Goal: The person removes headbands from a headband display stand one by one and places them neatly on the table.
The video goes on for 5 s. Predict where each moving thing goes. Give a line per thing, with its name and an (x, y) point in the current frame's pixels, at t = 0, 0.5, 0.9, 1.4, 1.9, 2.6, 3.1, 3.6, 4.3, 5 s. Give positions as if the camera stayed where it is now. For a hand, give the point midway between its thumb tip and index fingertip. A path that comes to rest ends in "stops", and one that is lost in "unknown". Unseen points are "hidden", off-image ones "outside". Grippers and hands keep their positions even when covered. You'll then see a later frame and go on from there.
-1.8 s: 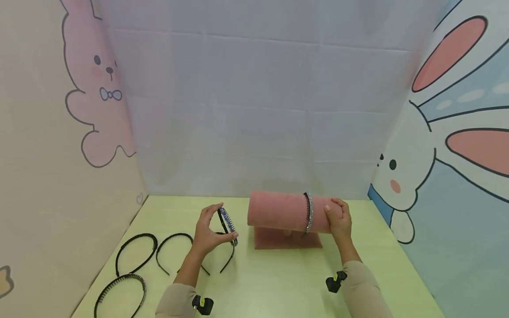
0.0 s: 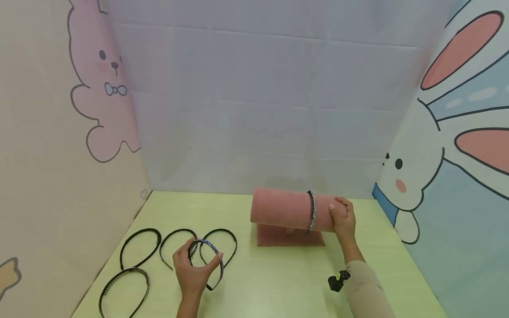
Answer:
black toothed headband with blue rhinestones: (207, 260) (195, 269) (185, 279) (176, 291) (176, 291) (177, 289) (176, 286) stops
left hand: (206, 247) (194, 256) (185, 264) (177, 274) (176, 277) (177, 275) (177, 269) (179, 269) (176, 263) (180, 255)

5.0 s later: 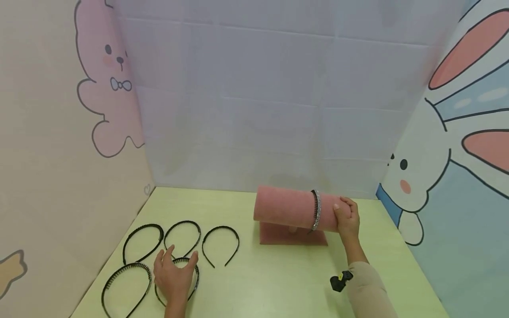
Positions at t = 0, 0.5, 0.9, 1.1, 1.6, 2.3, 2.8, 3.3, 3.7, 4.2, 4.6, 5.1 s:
left hand: (183, 251) (192, 243) (199, 236) (204, 232) (221, 225) (249, 217) (269, 214) (282, 207) (294, 202) (307, 199) (316, 199) (322, 198)

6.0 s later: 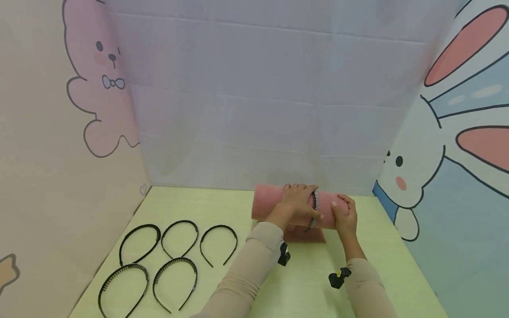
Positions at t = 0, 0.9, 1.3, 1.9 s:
black toothed headband with silver rhinestones: (314, 208) (304, 207) (298, 207) (292, 206)
left hand: (318, 201) (307, 201) (302, 203) (296, 202)

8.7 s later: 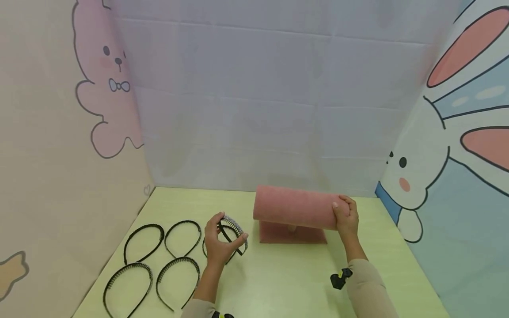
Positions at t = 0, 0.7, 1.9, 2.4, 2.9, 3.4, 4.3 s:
black toothed headband with silver rhinestones: (232, 233) (221, 253) (222, 282) (222, 285) (224, 286) (224, 282) (223, 277)
left hand: (233, 224) (221, 241) (224, 264) (224, 267) (227, 270) (229, 264) (227, 260)

